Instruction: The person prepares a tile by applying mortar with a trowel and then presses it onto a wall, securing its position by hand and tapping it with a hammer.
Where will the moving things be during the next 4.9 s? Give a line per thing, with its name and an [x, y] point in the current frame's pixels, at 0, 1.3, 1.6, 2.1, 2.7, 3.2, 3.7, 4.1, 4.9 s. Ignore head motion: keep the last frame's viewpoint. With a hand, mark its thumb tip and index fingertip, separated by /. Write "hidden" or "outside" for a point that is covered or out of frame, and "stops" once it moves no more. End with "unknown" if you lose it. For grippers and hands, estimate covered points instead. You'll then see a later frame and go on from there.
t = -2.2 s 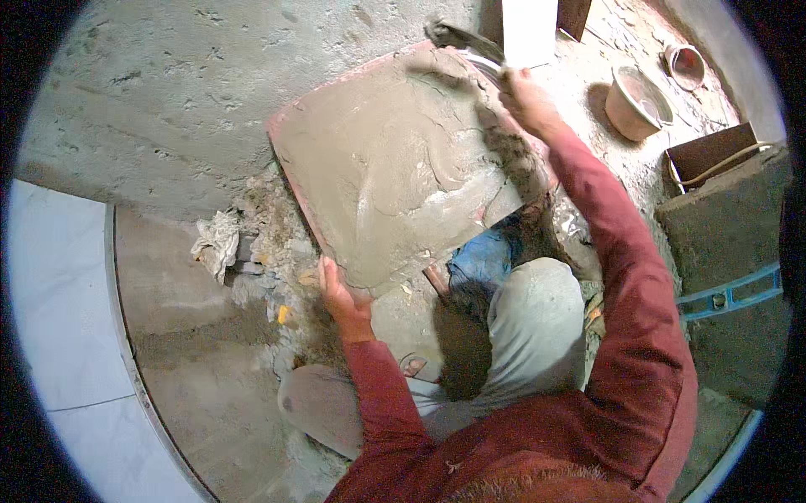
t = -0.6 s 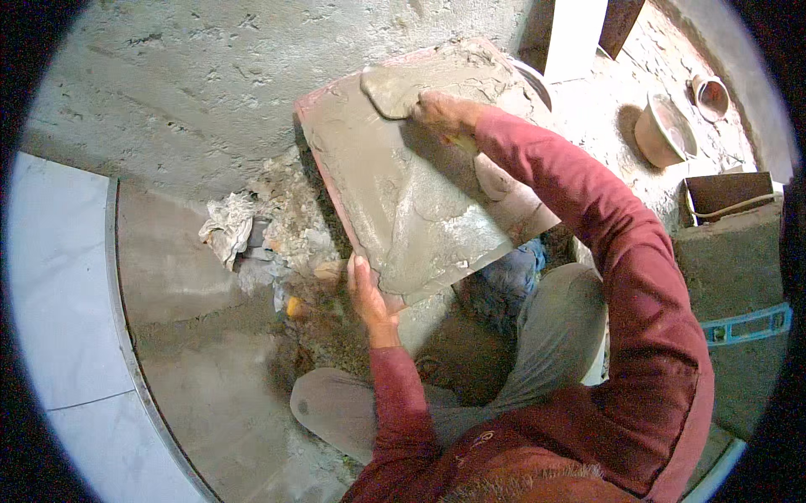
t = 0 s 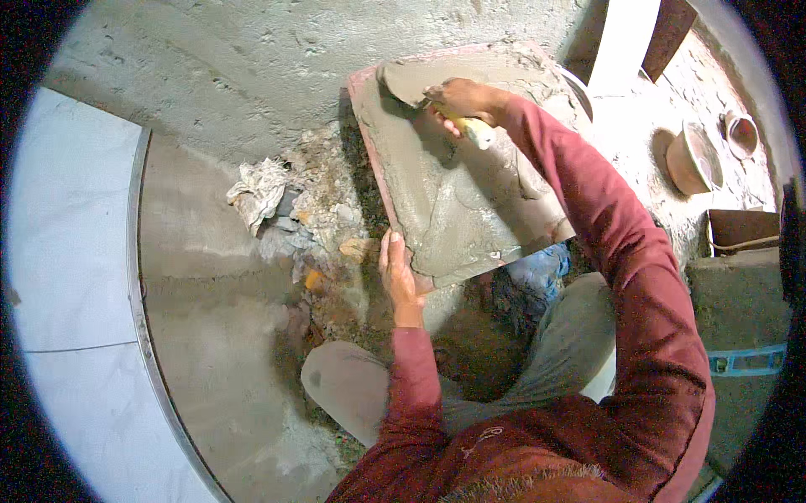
large white ceramic tile with mortared back: [453, 163] [480, 155] [481, 154] [484, 162] [480, 155] stops
trowel with wooden handle: [422, 93] [507, 83] [528, 101] [683, 239] [643, 271] [645, 281] [650, 296] [654, 303] [627, 180]
mortar bucket: [630, 262] [630, 262] [630, 262] [630, 262] [630, 262] [639, 262] [663, 271] [670, 264] [695, 252]
left hand: [391, 239]/[393, 228] [404, 229]/[406, 216] [393, 233]/[396, 221] [395, 246]/[383, 229] [425, 276]/[434, 257] [609, 291]/[608, 265] [639, 291]/[633, 262] [642, 274]/[634, 248] [590, 295]/[586, 286]
right hand: [423, 94]/[431, 117] [524, 95]/[528, 88] [542, 105]/[542, 110] [700, 266]/[705, 252] [664, 285]/[657, 273] [657, 300]/[657, 290] [663, 314]/[660, 305] [664, 308]/[659, 317] [636, 233]/[646, 216]

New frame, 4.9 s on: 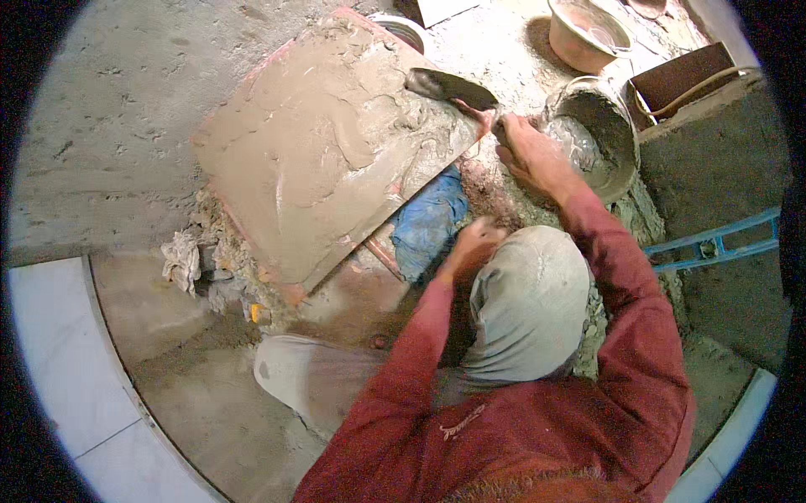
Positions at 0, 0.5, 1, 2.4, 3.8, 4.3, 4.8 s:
large white ceramic tile with mortared back: [330, 145] [330, 145] [326, 152] [325, 150] [317, 152] [324, 151] [312, 148]
trowel with wooden handle: [469, 96] [442, 62] [506, 133] [388, 72] [277, 109] [550, 105] [574, 131]
left hand: [501, 229]/[499, 219] [233, 281]/[243, 287] [261, 265]/[268, 255] [260, 260]/[273, 236] [261, 255]/[273, 234] [269, 277]/[259, 257] [241, 269]/[257, 253]
right hand: [507, 146]/[512, 121] [476, 70]/[479, 71] [544, 143]/[542, 146] [408, 81]/[413, 76] [283, 118]/[300, 122] [577, 141]/[581, 126] [595, 146]/[590, 136]

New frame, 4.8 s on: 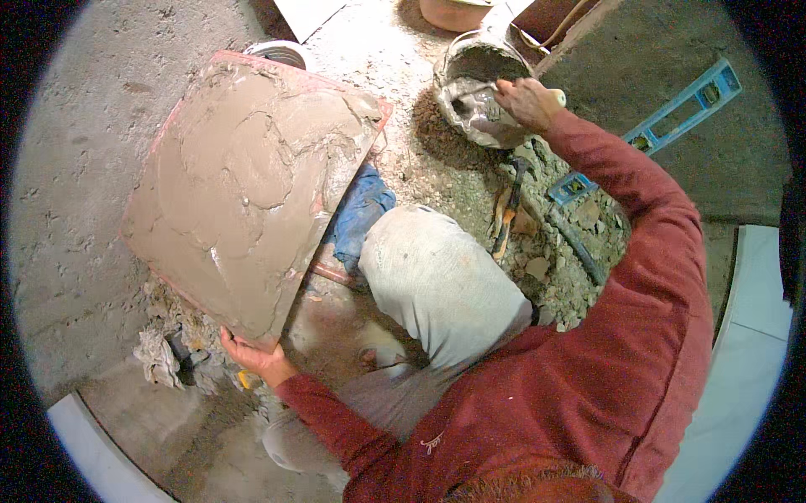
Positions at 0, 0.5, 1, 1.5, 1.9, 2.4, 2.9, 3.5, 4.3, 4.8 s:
large white ceramic tile with mortared back: [246, 189] [249, 185] [252, 186] [251, 188] [250, 188] [239, 195] [239, 192] [235, 199] [231, 206] [233, 193]
trowel with wooden handle: [489, 93] [496, 78] [504, 105] [492, 111] [509, 102] [317, 79] [335, 102] [235, 137] [222, 84] [178, 152]
left hand: [218, 330]/[227, 309] [220, 327]/[227, 308] [221, 329]/[227, 310] [220, 330]/[228, 309] [225, 327]/[232, 302] [224, 324]/[230, 297] [226, 321]/[235, 294] [226, 327]/[233, 300] [233, 322]/[234, 299] [234, 310]/[232, 290]
right hand: [513, 101]/[506, 93] [521, 82]/[524, 80] [529, 108]/[527, 106] [525, 116]/[526, 125] [540, 109]/[538, 118] [373, 105]/[363, 87] [366, 103]/[366, 115] [263, 134]/[255, 122] [226, 76]/[235, 90] [191, 155]/[201, 158]

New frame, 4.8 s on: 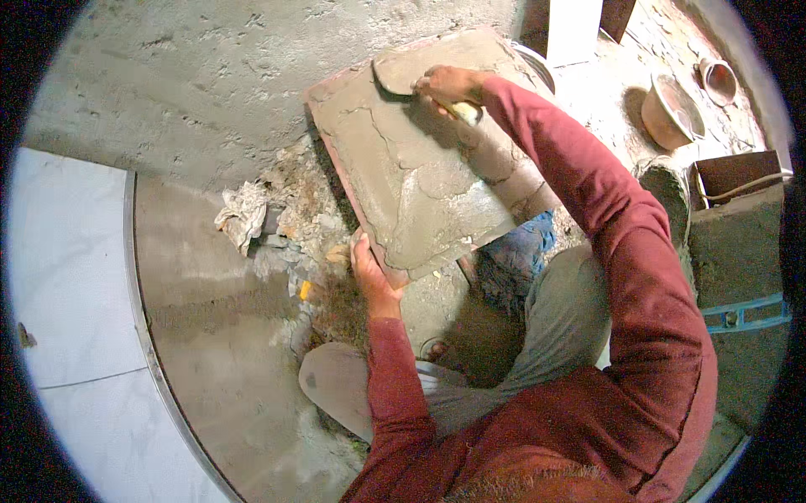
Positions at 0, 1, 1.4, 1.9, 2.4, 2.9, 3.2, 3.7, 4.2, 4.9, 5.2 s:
large white ceramic tile with mortared back: [435, 148] [411, 165] [426, 157] [430, 159] [432, 162] [440, 158] [448, 153] [444, 155] [440, 168] [444, 158] [443, 172]
trowel with wooden handle: [408, 80] [370, 124] [407, 171] [486, 200] [491, 250] [588, 238] [599, 164] [556, 210] [661, 216] [645, 242] [645, 242]
left hand: [364, 237]/[372, 221] [354, 245]/[359, 233] [356, 240]/[364, 225] [355, 232]/[367, 216] [344, 234]/[357, 217] [343, 238]/[355, 224] [341, 235]/[352, 222] [340, 240]/[348, 227] [346, 243]/[356, 229] [339, 236]/[365, 214] [327, 223]/[350, 208]
right hand: [419, 92]/[423, 101] [407, 117]/[398, 101] [438, 150]/[450, 159] [526, 181]/[526, 175] [533, 269]/[535, 251] [607, 268]/[606, 265] [577, 213]/[589, 203] [562, 249]/[567, 238] [661, 268]/[668, 249] [532, 232]/[528, 232] [543, 210]/[540, 203]

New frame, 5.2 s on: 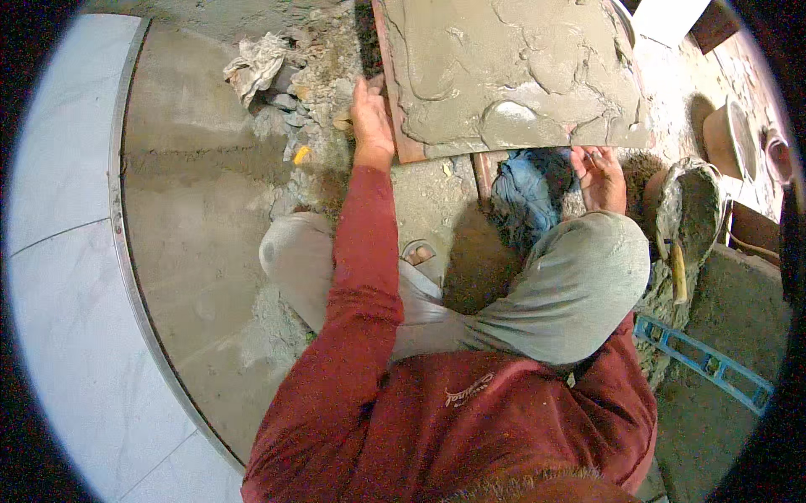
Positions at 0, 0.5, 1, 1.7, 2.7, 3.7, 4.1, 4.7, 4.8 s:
large white ceramic tile with mortared back: [506, 65] [523, 51] [517, 53] [509, 80] [512, 83] [535, 88] outside hidden hidden
left hand: [356, 78]/[387, 71] [334, 10]/[351, 9] [342, 7]/[362, 9] [346, 70]/[350, 62] [366, 92]/[382, 83] [310, 20]/outside unknown
right hand: [596, 153]/[595, 146] [595, 146]/[583, 133] [588, 148]/[574, 130] [604, 154]/[595, 136] [633, 153]/[625, 144] [710, 144]/[691, 138] unknown

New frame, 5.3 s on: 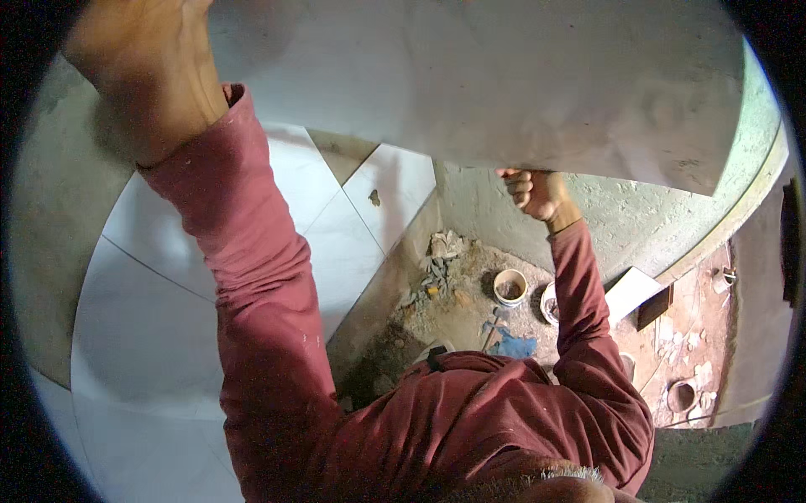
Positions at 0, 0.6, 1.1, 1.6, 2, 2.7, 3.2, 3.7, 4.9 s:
large white ceramic tile with mortared back: [479, 69] [382, 83] [414, 14] [382, 22] [369, 37] [362, 41] [363, 49] [366, 50] [345, 49]
right hand: [526, 153]/[499, 172] [454, 175]/[440, 185] [524, 87]/[510, 87] [494, 2]/[480, 5] outside outside [431, 2]/[427, 7] [428, 6]/[432, 12] [395, 28]/[402, 11]

